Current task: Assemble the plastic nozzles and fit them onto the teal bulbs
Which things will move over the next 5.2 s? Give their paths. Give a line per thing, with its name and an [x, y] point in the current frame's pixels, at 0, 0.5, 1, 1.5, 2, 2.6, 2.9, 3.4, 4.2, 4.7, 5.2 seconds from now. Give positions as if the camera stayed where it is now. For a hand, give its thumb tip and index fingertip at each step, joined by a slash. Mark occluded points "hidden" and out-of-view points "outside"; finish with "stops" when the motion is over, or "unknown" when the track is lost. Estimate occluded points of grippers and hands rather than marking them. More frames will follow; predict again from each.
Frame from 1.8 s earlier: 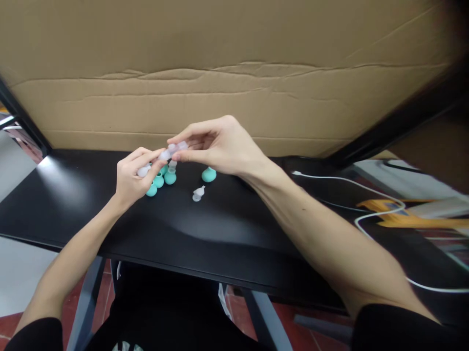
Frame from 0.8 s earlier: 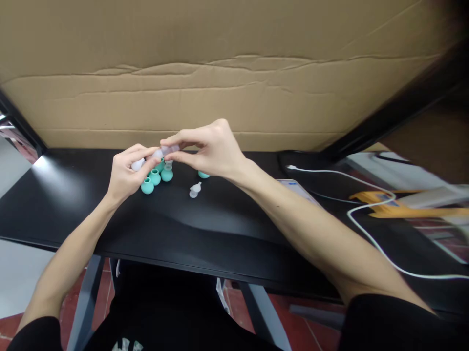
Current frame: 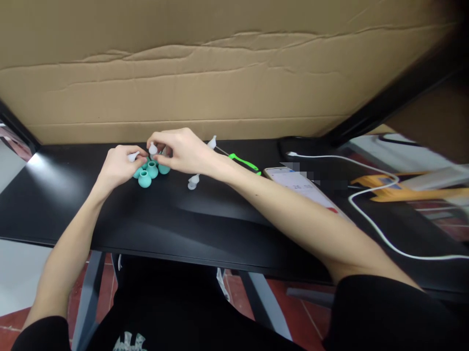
translucent plastic nozzle: [152, 149] [153, 158] [152, 160] hidden hidden hidden hidden hidden hidden hidden hidden
translucent plastic nozzle: hidden hidden hidden hidden hidden hidden hidden [132, 157] [141, 163] [146, 168] [148, 171]
translucent plastic nozzle: [133, 157] [140, 162] [140, 163] [142, 164] [141, 164] [139, 162] [132, 155] [115, 151] [122, 151] [137, 173] [139, 171]
left hand: [143, 161]/[147, 161] [142, 169]/[147, 171] [142, 171]/[147, 173] [143, 173]/[148, 174] [141, 174]/[148, 174] [139, 172]/[145, 172] [144, 157]/[139, 165] [124, 138]/[124, 133] [133, 154]/[132, 164] [143, 185]/[141, 183] [146, 185]/[147, 182]
right hand: [158, 157]/[149, 154] [158, 160]/[150, 161] [162, 158]/[154, 163] [166, 161]/[156, 166] [161, 160]/[155, 165] [161, 160]/[153, 162] [154, 160]/[150, 159] [129, 164]/[130, 156] [147, 169]/[137, 170] [149, 169]/[140, 173] [158, 169]/[147, 177]

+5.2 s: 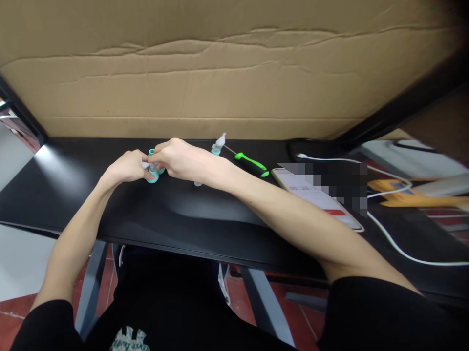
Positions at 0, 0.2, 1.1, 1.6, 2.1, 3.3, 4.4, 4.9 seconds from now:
teal bulb: [152, 176] [154, 177] [153, 176] [186, 154] [185, 158] hidden hidden hidden
teal bulb: [144, 165] [144, 165] [144, 165] [144, 165] [143, 166] [159, 189] hidden hidden
translucent plastic nozzle: [155, 166] [157, 167] [154, 166] [196, 135] [190, 141] hidden [191, 140] [191, 140]
translucent plastic nozzle: [146, 165] [147, 166] [144, 163] [130, 140] [133, 154] [148, 171] [159, 181] [159, 179]
left hand: [152, 179]/[154, 176] [153, 180]/[153, 177] [153, 179]/[151, 176] [146, 140]/[146, 146] [143, 166]/[142, 162] [152, 196]/[153, 184] unknown
right hand: [165, 164]/[153, 171] [165, 164]/[159, 173] [162, 166]/[155, 171] [193, 143]/[190, 140] [190, 149]/[182, 141] [156, 167]/[148, 176] [165, 174]/[166, 184] [163, 179]/[164, 187]

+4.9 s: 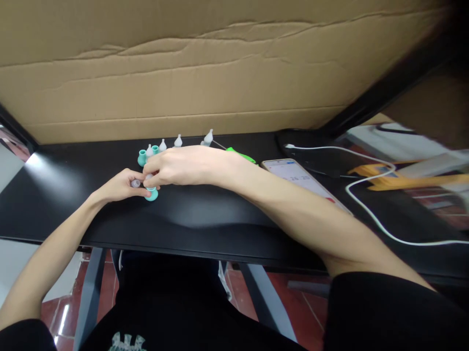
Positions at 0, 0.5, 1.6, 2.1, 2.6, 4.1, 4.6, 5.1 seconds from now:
teal bulb: [142, 158] [142, 158] [142, 158] [142, 157] [120, 152] [130, 167] [123, 166] [130, 173]
translucent plastic nozzle: [191, 177] [191, 177] [191, 177] [187, 180] [141, 145] [138, 159] [123, 146] [128, 161]
translucent plastic nozzle: hidden [135, 185] [118, 169] [130, 163] [111, 161] hidden [113, 162] [121, 168]
right hand: [153, 181]/[156, 189] [154, 177]/[147, 193] [164, 170]/[150, 174] [187, 177]/[187, 178] [151, 144]/[142, 144] [142, 162]/[140, 168] [152, 121]/[148, 126] [151, 154]/[150, 151]

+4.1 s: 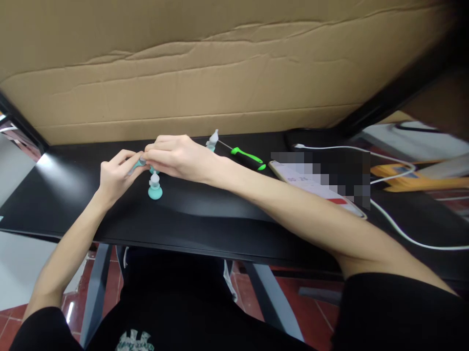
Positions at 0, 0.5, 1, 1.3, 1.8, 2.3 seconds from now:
teal bulb: [160, 151] [160, 151] [161, 153] [151, 128] [183, 191] [172, 198]
translucent plastic nozzle: [145, 158] [130, 146] [134, 160] [130, 159] stops
translucent plastic nozzle: hidden [120, 162] [128, 167] [126, 168] [107, 157] [139, 184]
left hand: [148, 165]/[143, 158] [137, 159]/[127, 152] [144, 172]/[136, 163] [142, 173]/[139, 167] [129, 167]/[122, 154] [147, 200]/[160, 156]
right hand: [148, 161]/[146, 167] [158, 121]/[154, 126] [157, 154]/[156, 151] [151, 126]/[149, 124] [183, 187]/[183, 191] [174, 193]/[157, 190]

